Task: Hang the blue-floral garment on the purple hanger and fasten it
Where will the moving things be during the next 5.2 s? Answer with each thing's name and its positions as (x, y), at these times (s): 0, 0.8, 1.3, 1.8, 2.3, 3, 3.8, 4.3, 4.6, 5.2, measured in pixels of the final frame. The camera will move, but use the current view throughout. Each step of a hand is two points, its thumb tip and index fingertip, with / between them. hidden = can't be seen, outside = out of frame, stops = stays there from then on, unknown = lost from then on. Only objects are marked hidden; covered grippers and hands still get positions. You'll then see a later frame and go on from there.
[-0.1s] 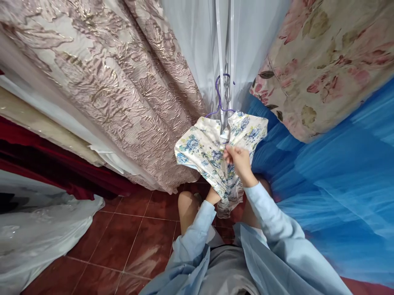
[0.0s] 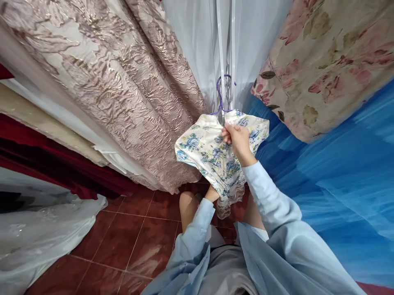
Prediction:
blue-floral white garment: (220, 156) (223, 157) (216, 148) (234, 154) (237, 189) (229, 165) (228, 154) (228, 154) (227, 155) (212, 200)
purple wire hanger: (222, 111) (222, 111) (222, 111) (222, 111) (222, 111) (222, 111) (225, 117) (227, 114) (211, 113) (196, 151)
left hand: (227, 182)/(227, 176) (224, 127)/(222, 129) (170, 118)/(172, 122) (199, 153)/(201, 155) (236, 183)/(234, 181) (189, 159)/(192, 161) (199, 115)/(198, 114) (196, 119)/(193, 125) (184, 122)/(186, 129) (192, 131)/(196, 135)
right hand: (224, 123)/(223, 134) (224, 125)/(225, 134) (221, 165)/(225, 172) (216, 176)/(219, 162) (246, 174)/(250, 178) (250, 126)/(251, 125) (254, 125)/(257, 126) (258, 112)/(270, 122) (244, 123)/(245, 129) (214, 190)/(198, 179)

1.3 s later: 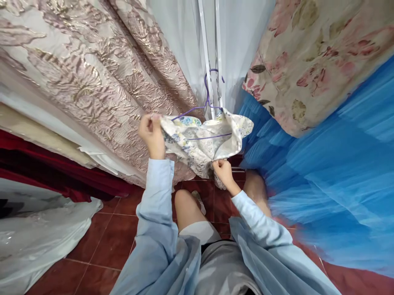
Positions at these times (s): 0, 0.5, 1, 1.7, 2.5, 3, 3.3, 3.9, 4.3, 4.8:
blue-floral white garment: (206, 146) (226, 151) (228, 186) (220, 163) (219, 151) (218, 151) (217, 152) (203, 199) (197, 163) (207, 167)
purple wire hanger: (206, 116) (206, 116) (206, 116) (206, 116) (210, 113) (210, 111) (196, 110) (183, 149) (237, 116) (217, 111)
left hand: (156, 117)/(159, 120) (191, 152)/(194, 153) (227, 180)/(226, 178) (180, 158)/(183, 160) (188, 112)/(187, 111) (184, 116)/(182, 123) (172, 120)/(176, 127) (181, 129)/(187, 133) (260, 119)/(263, 144) (239, 107)/(239, 123)
right hand: (213, 162)/(217, 169) (208, 174)/(211, 160) (236, 171)/(241, 174) (240, 122)/(241, 121) (244, 121)/(247, 122) (246, 108)/(259, 117) (231, 119)/(232, 126) (200, 189)/(186, 179) (240, 236)/(218, 244) (234, 223)/(224, 229)

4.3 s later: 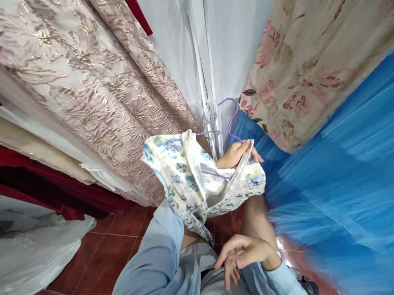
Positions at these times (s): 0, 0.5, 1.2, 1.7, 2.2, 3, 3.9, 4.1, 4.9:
blue-floral white garment: (194, 180) (203, 184) (221, 167) (219, 167) (223, 166) (220, 168) (219, 170) (219, 172) (233, 168)
purple wire hanger: (227, 141) (209, 136) (208, 140) stops
left hand: (252, 139)/(257, 161) (232, 127)/(234, 142) (203, 198)/(207, 193) (213, 197)/(212, 192) (219, 201)/(220, 199) (232, 206)/(230, 211) (217, 141)/(218, 142) (215, 144)/(215, 145) (191, 158)/(194, 160)
right hand: (238, 262)/(215, 271) (232, 246)/(223, 253) (215, 192)/(220, 193) (217, 192)/(220, 195) (219, 203)/(221, 209) (224, 139)/(222, 146) (219, 144)/(223, 150) (218, 146)/(220, 151) (219, 187)/(220, 182)

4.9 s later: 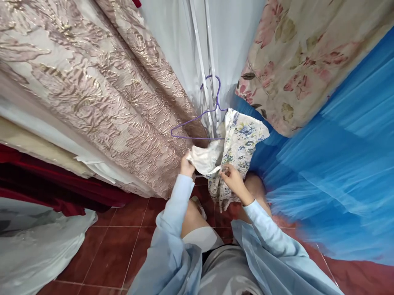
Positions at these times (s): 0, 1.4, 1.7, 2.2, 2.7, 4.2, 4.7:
blue-floral white garment: (233, 154) (232, 196) (235, 192) (223, 166) (216, 147) hidden (206, 170)
left hand: (190, 146)/(193, 148) (236, 188)/(231, 194) (219, 196)/(212, 197) (169, 164)/(170, 165) (168, 105)/(169, 103) unknown
right hand: (220, 173)/(221, 169) (234, 199)/(236, 203) (266, 171)/(271, 177) (244, 129)/(242, 127) (246, 128)/(246, 127) (224, 197)/(223, 204) (227, 204)/(226, 211)

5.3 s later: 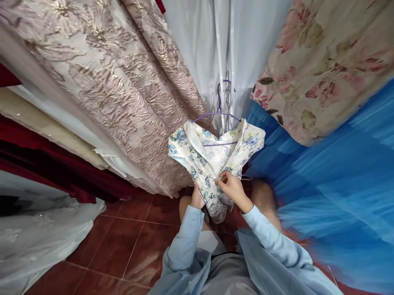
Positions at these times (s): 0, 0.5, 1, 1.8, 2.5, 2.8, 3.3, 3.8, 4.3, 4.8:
blue-floral white garment: (214, 160) (218, 159) (216, 163) (216, 159) (221, 159) (221, 157) (219, 154) (234, 164) (230, 191) (253, 182)
left hand: (200, 180)/(209, 175) (224, 187)/(220, 177) (225, 191)/(218, 178) (224, 196)/(216, 182) (222, 119)/(222, 122) (214, 109)/(212, 112) (166, 128)/(168, 134) (203, 158)/(203, 161) (228, 162)/(228, 162) (228, 175)/(222, 182)
right hand: (216, 180)/(220, 179) (224, 185)/(225, 185) (226, 160)/(226, 160) (224, 112)/(225, 110) (226, 121)/(226, 119) (220, 139)/(221, 138) (220, 171)/(220, 169) (210, 171)/(211, 161) (225, 179)/(228, 186) (278, 148)/(274, 153)

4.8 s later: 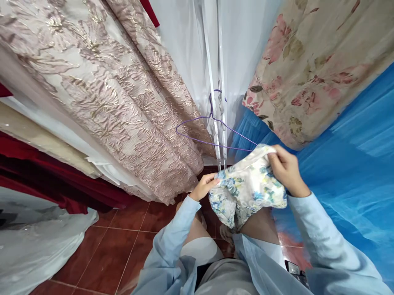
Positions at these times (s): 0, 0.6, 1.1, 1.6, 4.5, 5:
blue-floral white garment: (246, 187) (225, 169) (217, 155) (213, 155) hidden (210, 178)
purple wire hanger: (214, 131) (214, 131) (209, 121) (209, 121) hidden hidden
left hand: (222, 180)/(217, 187) (185, 164)/(185, 168) (170, 121)/(174, 120) (173, 121)/(178, 121) unknown
right hand: (268, 153)/(265, 158) (239, 129)/(243, 138) (236, 136)/(239, 147) (237, 136)/(238, 145) (239, 195)/(235, 198) (240, 210)/(237, 214)

